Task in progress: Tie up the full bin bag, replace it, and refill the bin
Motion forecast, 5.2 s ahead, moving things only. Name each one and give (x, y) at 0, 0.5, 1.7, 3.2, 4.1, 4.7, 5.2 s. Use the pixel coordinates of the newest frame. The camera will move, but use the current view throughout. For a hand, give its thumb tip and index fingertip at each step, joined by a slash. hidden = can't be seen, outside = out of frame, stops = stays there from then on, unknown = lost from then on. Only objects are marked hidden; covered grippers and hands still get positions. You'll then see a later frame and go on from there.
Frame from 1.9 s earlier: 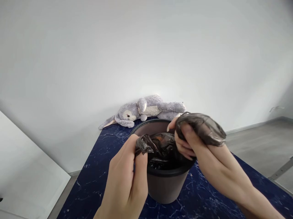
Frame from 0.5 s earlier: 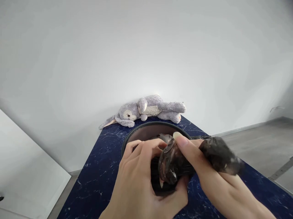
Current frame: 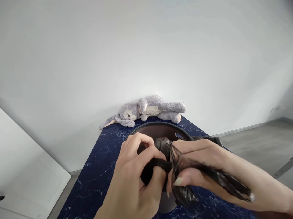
full black trash bag: (165, 159) (167, 159) (154, 158) (155, 161) (156, 161) (159, 158) (160, 158)
left hand: (153, 162)/(161, 173) (152, 159)/(160, 175) (149, 138)/(145, 148) (135, 134)/(131, 127) (147, 148)/(146, 144) (138, 142)/(137, 143) (137, 143)/(143, 136)
right hand: (171, 177)/(178, 193) (194, 149)/(173, 146) (172, 155)/(168, 159) (168, 137)/(168, 151) (170, 144)/(170, 154) (174, 129)/(174, 134) (172, 132)/(171, 136)

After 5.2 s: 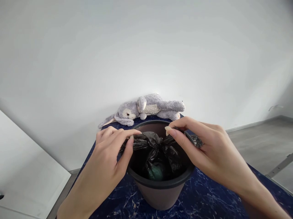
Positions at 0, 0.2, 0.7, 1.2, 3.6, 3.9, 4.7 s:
full black trash bag: (158, 157) (158, 157) (157, 158) (157, 154) hidden hidden (253, 180)
left hand: (135, 143)/(141, 135) (143, 149)/(140, 140) (137, 141)/(132, 147) (130, 138)/(125, 145) (131, 139)/(133, 122) (128, 140)/(136, 127) (121, 140)/(129, 125)
right hand: (170, 131)/(170, 135) (169, 132)/(168, 136) (170, 131)/(169, 133) (175, 124)/(175, 128) unknown

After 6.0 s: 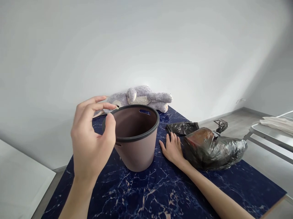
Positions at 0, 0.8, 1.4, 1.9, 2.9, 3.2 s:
empty black bin liner: (182, 128) (170, 124) (183, 140) (181, 133) (134, 186) (137, 197)
left hand: (112, 115)/(117, 111) (119, 118)/(128, 127) (126, 119)/(129, 113) (130, 119)/(131, 126) (108, 132)/(106, 137) (124, 143)/(120, 152)
right hand: (161, 141)/(168, 135) (175, 116)/(174, 102) (206, 88)/(194, 58) (185, 95)/(167, 90) (141, 161)/(128, 124) (138, 187)/(127, 170)

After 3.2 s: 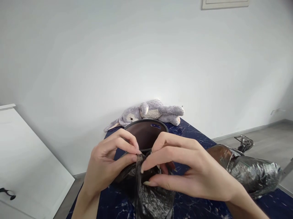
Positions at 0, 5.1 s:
brown plastic bin with dark rim: (146, 139) (142, 151)
left hand: (140, 152)/(137, 159) (132, 140)/(131, 122)

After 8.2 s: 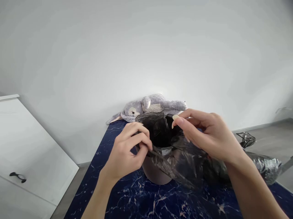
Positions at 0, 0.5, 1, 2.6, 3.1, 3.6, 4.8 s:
brown plastic bin with dark rim: (156, 159) (156, 159) (156, 159) (156, 159) (156, 159) (156, 159) (156, 150)
empty black bin liner: (167, 146) (161, 146) (163, 148) (155, 147) (155, 149) (157, 151) (153, 138)
left hand: (144, 138)/(150, 152) (125, 155)/(131, 155) (140, 122)/(137, 124) unknown
right hand: (174, 120)/(175, 131) (179, 135)/(187, 142) (173, 116)/(176, 119) (173, 109)/(161, 118) (177, 107)/(167, 112) (175, 107)/(160, 117) (165, 147)/(167, 150)

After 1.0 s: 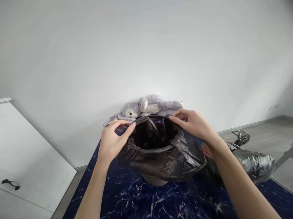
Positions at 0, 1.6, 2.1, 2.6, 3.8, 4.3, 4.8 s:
brown plastic bin with dark rim: (155, 161) (155, 161) (155, 161) (155, 161) (154, 152) (180, 128) (191, 123)
empty black bin liner: (160, 149) (153, 148) (153, 150) (154, 152) (151, 139) (179, 115) (196, 109)
right hand: (169, 117)/(172, 120) (168, 110)/(157, 119) (172, 108)/(163, 113) (171, 108)/(156, 118) (161, 149)/(163, 152) (182, 119)/(179, 115) (170, 116)/(166, 108)

